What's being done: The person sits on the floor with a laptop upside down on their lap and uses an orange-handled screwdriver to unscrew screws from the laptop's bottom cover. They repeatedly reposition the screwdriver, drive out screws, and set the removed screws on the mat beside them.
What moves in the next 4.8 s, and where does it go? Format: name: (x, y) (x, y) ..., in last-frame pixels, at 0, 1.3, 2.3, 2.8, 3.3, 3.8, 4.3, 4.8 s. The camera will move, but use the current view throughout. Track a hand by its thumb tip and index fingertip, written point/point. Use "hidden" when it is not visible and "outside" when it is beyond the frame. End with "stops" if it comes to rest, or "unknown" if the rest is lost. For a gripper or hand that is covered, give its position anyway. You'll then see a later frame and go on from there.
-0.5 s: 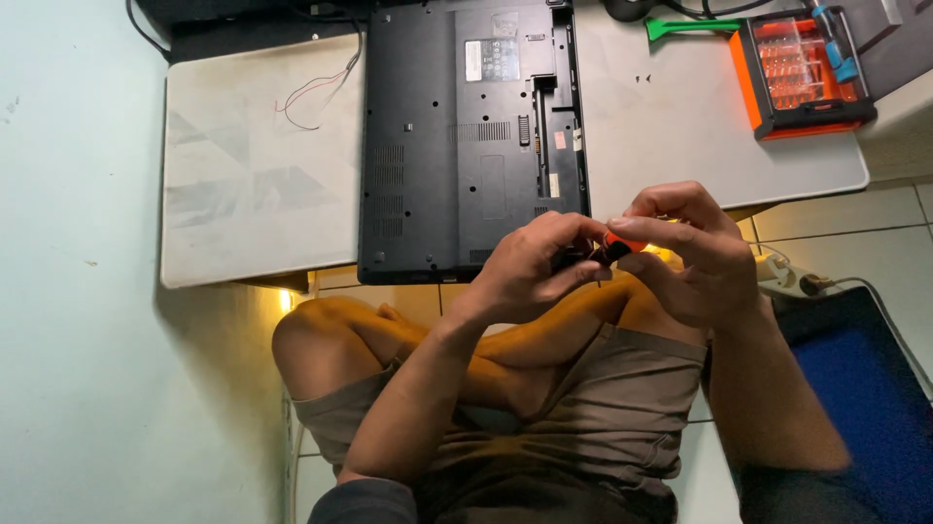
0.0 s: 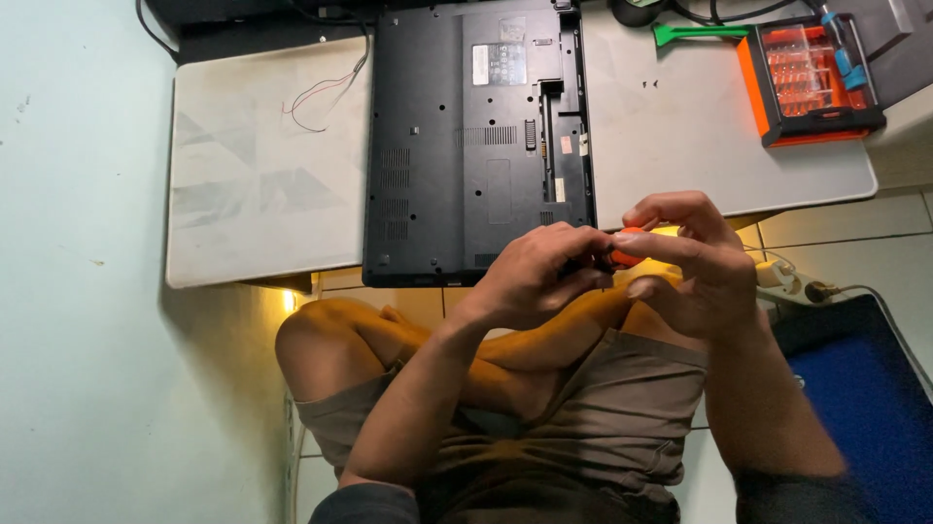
left hand: (603, 282)/(609, 250) (610, 283)/(635, 259) (609, 287)/(632, 247) (606, 279)/(609, 246) (606, 277)/(623, 249) stops
right hand: (628, 283)/(623, 241) (634, 277)/(643, 235) (641, 262)/(627, 230) (620, 295)/(621, 242) (648, 257)/(631, 225) (626, 272)/(637, 234) (629, 288)/(628, 233) (651, 252)/(628, 222)

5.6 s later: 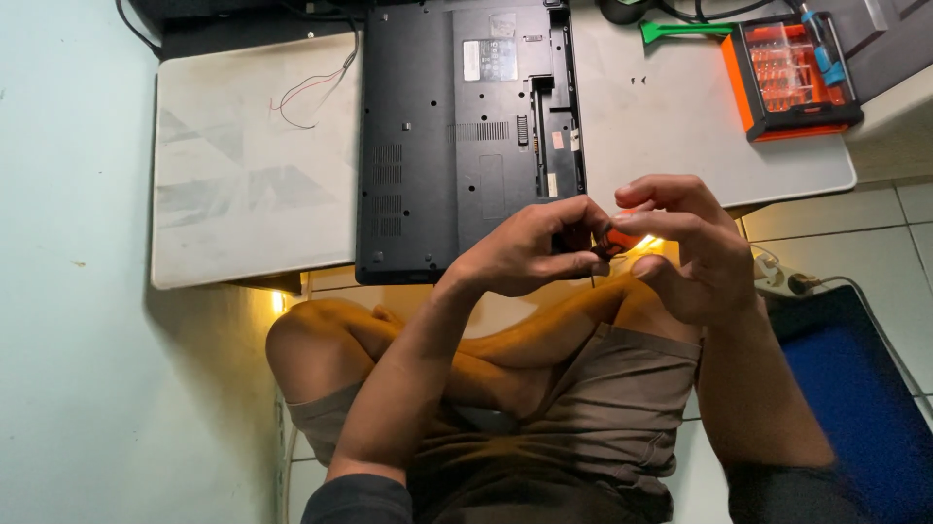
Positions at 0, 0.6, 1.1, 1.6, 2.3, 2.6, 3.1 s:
right hand: (637, 255)/(627, 216) (638, 232)/(620, 212) (612, 258)/(617, 228) (636, 259)/(619, 221) (634, 249)/(621, 211) (611, 272)/(614, 226) (626, 260)/(613, 225)

